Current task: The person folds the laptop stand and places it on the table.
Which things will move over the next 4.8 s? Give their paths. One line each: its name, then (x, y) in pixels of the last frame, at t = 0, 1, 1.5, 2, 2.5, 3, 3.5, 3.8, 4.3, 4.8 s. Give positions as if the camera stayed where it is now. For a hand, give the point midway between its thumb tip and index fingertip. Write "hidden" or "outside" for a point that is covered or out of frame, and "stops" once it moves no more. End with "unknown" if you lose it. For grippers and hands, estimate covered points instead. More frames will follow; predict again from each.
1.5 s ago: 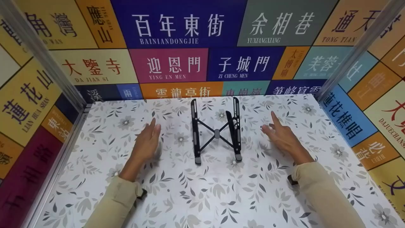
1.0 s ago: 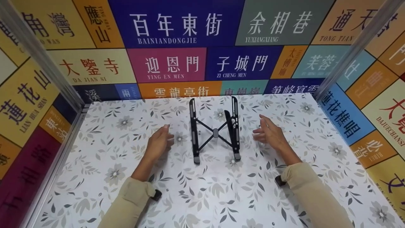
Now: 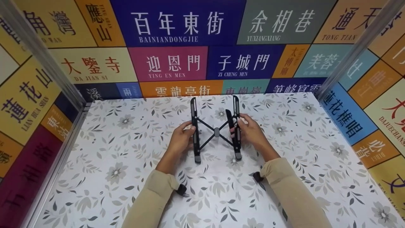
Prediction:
black folding laptop stand: (216, 132) (216, 132) (217, 131) (216, 129) (215, 127) (215, 126) (214, 125) (212, 126) stops
left hand: (199, 121) (200, 123) (202, 123) (205, 123) (209, 123) (212, 123) (213, 122) (213, 122) (212, 122) (214, 136)
right hand: (240, 114) (238, 119) (237, 119) (233, 120) (228, 121) (224, 122) (220, 122) (217, 122) (216, 121) (218, 111)

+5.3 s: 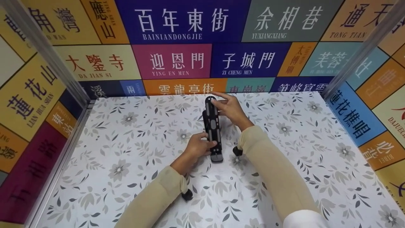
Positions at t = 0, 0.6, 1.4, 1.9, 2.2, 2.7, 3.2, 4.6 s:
left hand: (219, 138) (220, 138) (219, 138) (212, 141) (209, 142) (206, 143) (204, 145) (194, 159)
right hand: (215, 94) (213, 96) (214, 95) (219, 98) (223, 100) (227, 102) (228, 100) (226, 127)

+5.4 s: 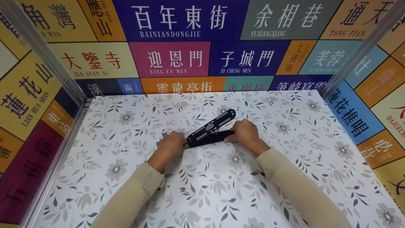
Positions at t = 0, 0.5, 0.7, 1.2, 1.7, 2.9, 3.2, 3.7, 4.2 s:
left hand: (186, 146) (188, 132) (190, 128) (191, 126) (190, 125) (208, 127) stops
right hand: (232, 132) (237, 140) (237, 143) (237, 145) (237, 146) (236, 138) (237, 139) (237, 140) (236, 145)

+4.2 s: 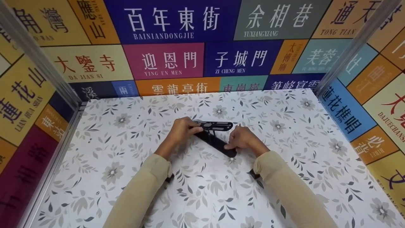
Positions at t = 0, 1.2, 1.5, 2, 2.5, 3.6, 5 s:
black folding laptop stand: (209, 129) (216, 138) (212, 139) (214, 139) (216, 140) stops
left hand: (205, 125) (217, 126) (213, 127) (214, 127) stops
right hand: (232, 144) (214, 161) (214, 161) (211, 156) (218, 158) (219, 150) (224, 125)

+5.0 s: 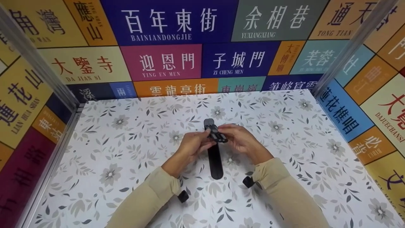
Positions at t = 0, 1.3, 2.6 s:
black folding laptop stand: (215, 139) (213, 148) (211, 130)
left hand: (215, 129) (219, 157) (218, 148)
right hand: (222, 126) (220, 156) (216, 146)

